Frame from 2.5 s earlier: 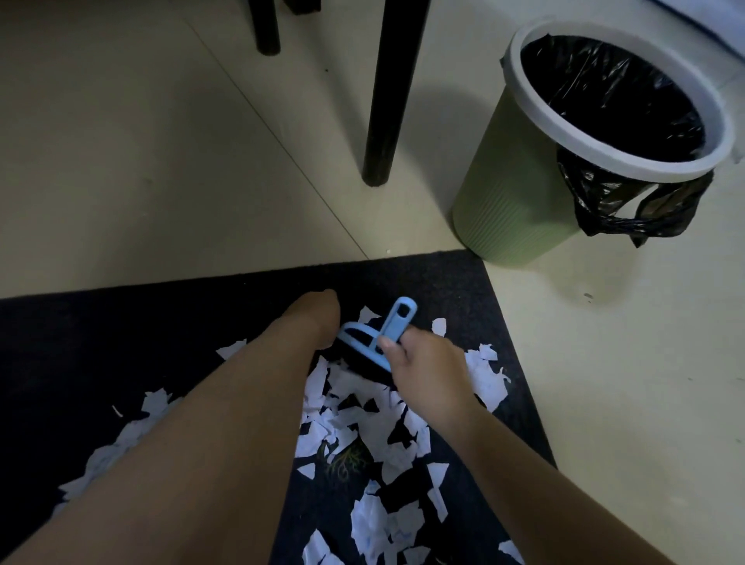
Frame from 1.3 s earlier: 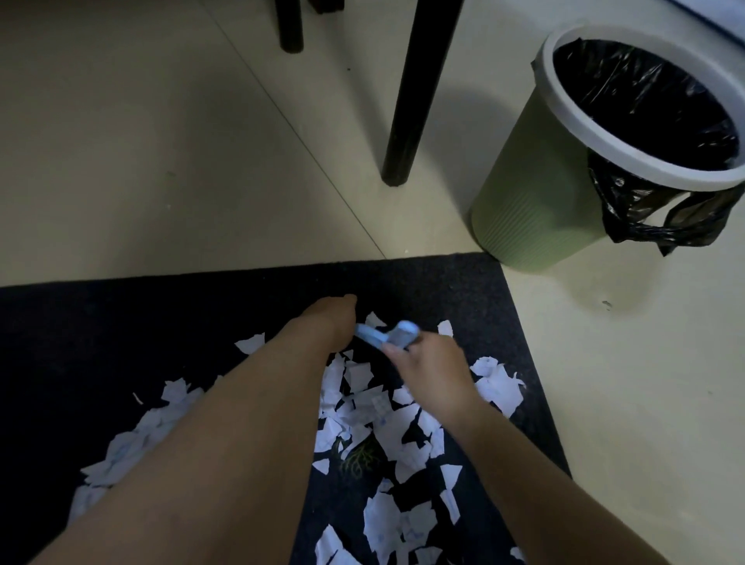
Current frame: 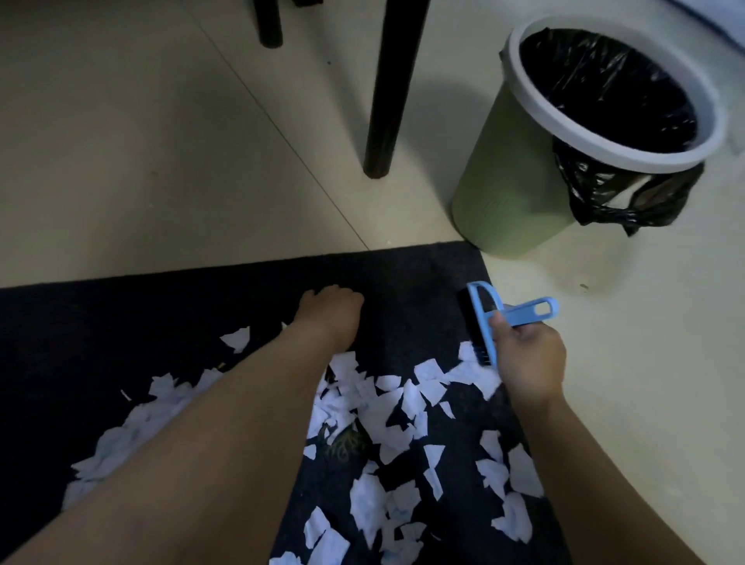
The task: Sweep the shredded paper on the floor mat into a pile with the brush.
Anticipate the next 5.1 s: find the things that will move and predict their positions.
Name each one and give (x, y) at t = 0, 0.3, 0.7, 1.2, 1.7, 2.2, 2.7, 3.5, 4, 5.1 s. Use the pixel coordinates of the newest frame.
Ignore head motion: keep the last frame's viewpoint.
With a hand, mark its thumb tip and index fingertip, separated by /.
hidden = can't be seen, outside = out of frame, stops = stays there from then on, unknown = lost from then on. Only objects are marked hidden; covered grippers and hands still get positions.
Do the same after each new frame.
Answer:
small blue hand brush: (498, 317) (524, 344) (478, 367) (435, 376) (441, 376) (421, 373) (489, 421) (425, 356) (359, 381) (279, 351)
white shredded paper scraps: (349, 408) (254, 409) (255, 410) (243, 420) (239, 414) (239, 414) (236, 455) (235, 442) (204, 477) (206, 449)
left hand: (340, 326)/(350, 315) (395, 362)/(412, 328) (384, 362)/(402, 321) (380, 368)/(393, 316) (372, 366)/(388, 324) (391, 348)/(385, 335) (363, 412)/(394, 370) (319, 503)/(326, 487) (312, 507)/(315, 485) (309, 498)/(311, 490)
right hand: (499, 309)/(506, 353) (525, 346)/(529, 377) (478, 365)/(477, 403) (429, 375)/(432, 410) (436, 379)/(439, 401) (416, 378)/(418, 391) (489, 415)/(491, 465) (432, 366)/(435, 362) (360, 384)/(365, 426) (279, 360)/(294, 358)

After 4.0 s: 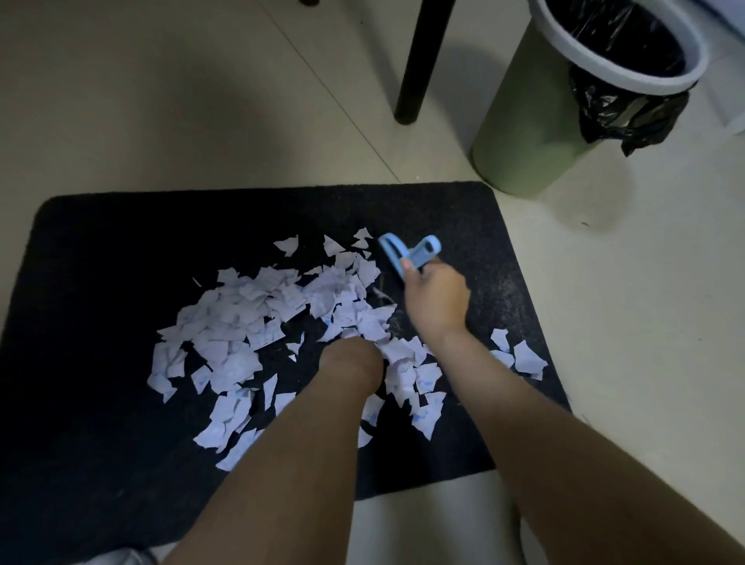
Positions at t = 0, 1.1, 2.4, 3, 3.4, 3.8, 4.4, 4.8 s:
small blue hand brush: (407, 254) (335, 244) (256, 271) (359, 204) (372, 195) (305, 260) (284, 246) (398, 247)
white shredded paper scraps: (285, 320) (275, 319) (246, 332) (290, 323) (292, 322) (283, 322) (277, 321) (310, 325)
left hand: (359, 369)/(358, 361) (356, 363)/(355, 365) (279, 369)/(289, 353) (276, 370)/(287, 351) (278, 372)/(287, 356) (278, 372)/(287, 353) (278, 373)/(288, 351) (270, 347)/(285, 349)
right hand: (407, 258)/(412, 287) (337, 248)/(344, 254) (258, 274)/(269, 273) (358, 208)/(373, 214) (367, 194)/(377, 207) (303, 260)/(307, 259) (284, 244)/(285, 241) (396, 248)/(399, 248)

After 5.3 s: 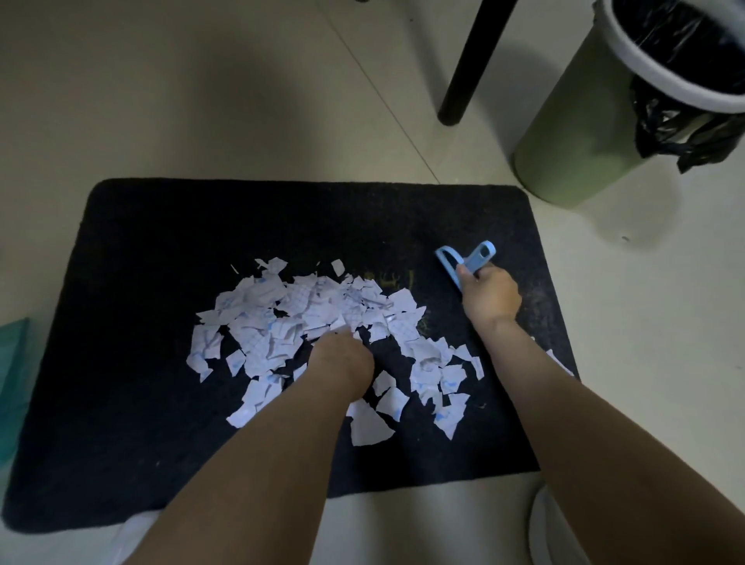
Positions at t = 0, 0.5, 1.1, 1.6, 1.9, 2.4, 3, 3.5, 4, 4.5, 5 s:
small blue hand brush: (463, 263) (505, 264) (492, 297) (474, 301) (498, 319) (610, 376) (528, 354) (533, 346) (560, 356) (614, 350) (638, 351)
white shredded paper scraps: (320, 320) (319, 318) (319, 318) (318, 324) (314, 330) (319, 337) (341, 347) (330, 345) (328, 347) (341, 346) (336, 341)
left hand: (353, 366)/(354, 359) (351, 366)/(351, 368) (353, 368)/(352, 365) (346, 373)/(344, 374) (346, 376)/(345, 378) (438, 375)/(442, 365) (451, 410)/(452, 399) (429, 407)/(433, 390) (430, 404)/(429, 383) (500, 423)/(498, 416) (517, 432)/(510, 420)
right hand: (464, 261)/(465, 276) (511, 257)/(509, 261) (498, 288)/(493, 291) (478, 290)/(475, 297) (515, 312)/(502, 319) (619, 372)/(600, 409) (528, 352)/(519, 377) (537, 352)/(530, 369) (559, 359)/(549, 370) (620, 352)/(600, 375) (644, 351)/(626, 363)

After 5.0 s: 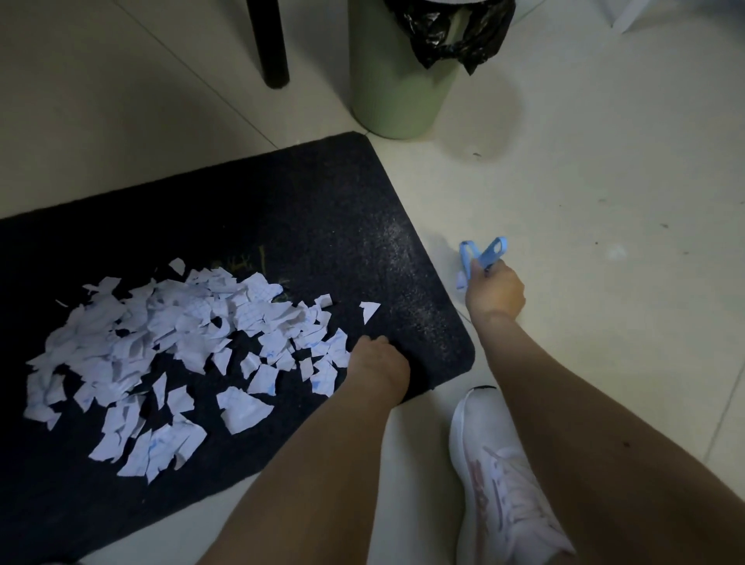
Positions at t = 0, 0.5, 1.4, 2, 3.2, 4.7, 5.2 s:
small blue hand brush: (480, 256) (415, 260) (317, 295) (230, 306) (201, 275) (212, 342) (178, 350)
white shredded paper scraps: (180, 340) (176, 342) (148, 356) (115, 355) (105, 354) (86, 366) (82, 368)
left hand: (392, 367)/(391, 358) (384, 382)/(389, 365) (259, 412)/(272, 377) (188, 421)/(191, 365) (89, 477)/(54, 423) unknown
right hand: (482, 255)/(476, 271) (415, 264)/(417, 279) (313, 302)/(318, 320) (224, 310)/(233, 325) (194, 281)/(209, 292) (213, 339)/(215, 357) (182, 343)/(174, 363)

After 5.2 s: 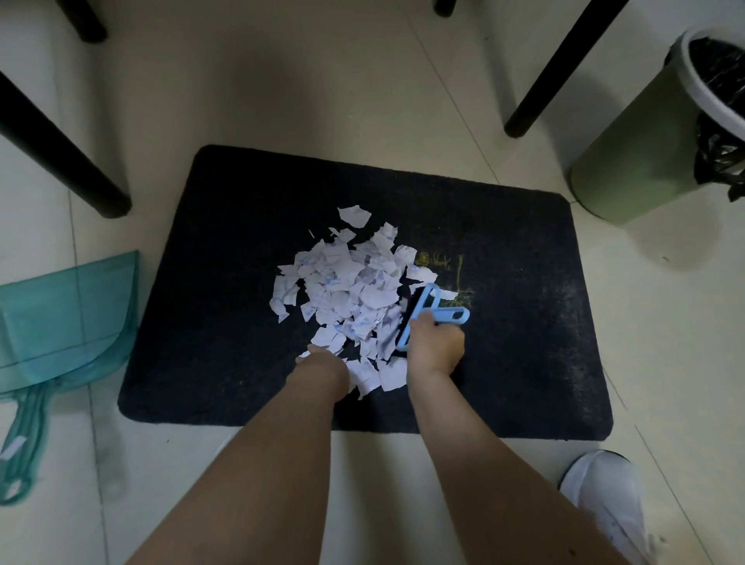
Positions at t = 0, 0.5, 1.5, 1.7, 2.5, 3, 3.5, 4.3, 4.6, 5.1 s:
small blue hand brush: (425, 315) (405, 280) (330, 332) (337, 304) (386, 357) (399, 284) (359, 277) (334, 259) (293, 275) (290, 275)
white shredded paper scraps: (353, 296) (336, 296) (340, 278) (336, 269) (351, 281) (342, 276) (320, 280) (369, 270) stops
right hand: (431, 312)/(417, 323) (418, 271)/(409, 277) (340, 320)/(335, 329) (351, 291)/(344, 300) (384, 346)/(382, 354) (406, 272)/(400, 271) (371, 261)/(368, 268) (341, 249)/(337, 264) (298, 275)/(293, 284) (295, 274)/(290, 267)

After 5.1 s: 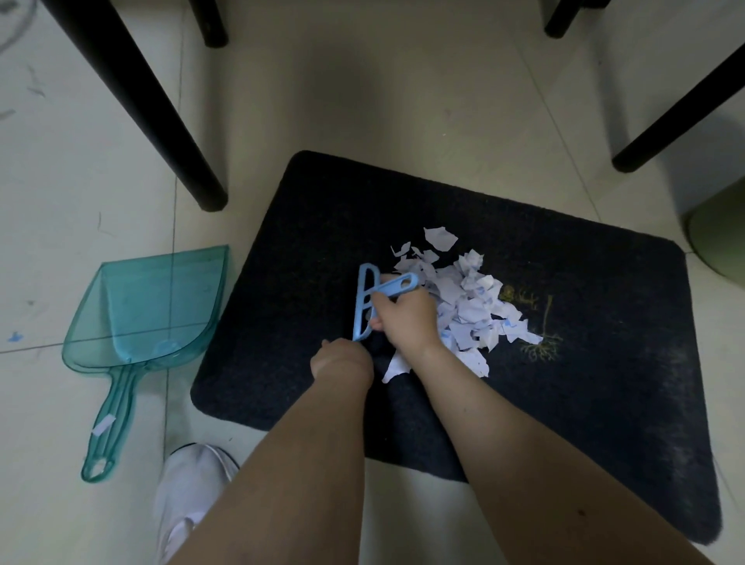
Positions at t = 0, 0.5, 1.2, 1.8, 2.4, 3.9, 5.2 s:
small blue hand brush: (375, 294) (368, 296) (393, 286) (434, 228) (422, 228) (517, 250) (479, 274)
white shredded paper scraps: (454, 305) (453, 306) (460, 305) (425, 313) (435, 307) (448, 315) (429, 325)
left hand: (345, 369)/(340, 348) (348, 372)/(340, 351) (351, 369)/(345, 342) (359, 337)/(351, 322) (364, 315)/(354, 304) (365, 332)/(357, 324) (367, 337)/(363, 316)
right hand: (381, 294)/(375, 285) (373, 297)/(369, 279) (398, 290)/(398, 266) (444, 225)/(438, 210) (425, 231)/(418, 224) (524, 254)/(518, 244) (488, 273)/(483, 278)

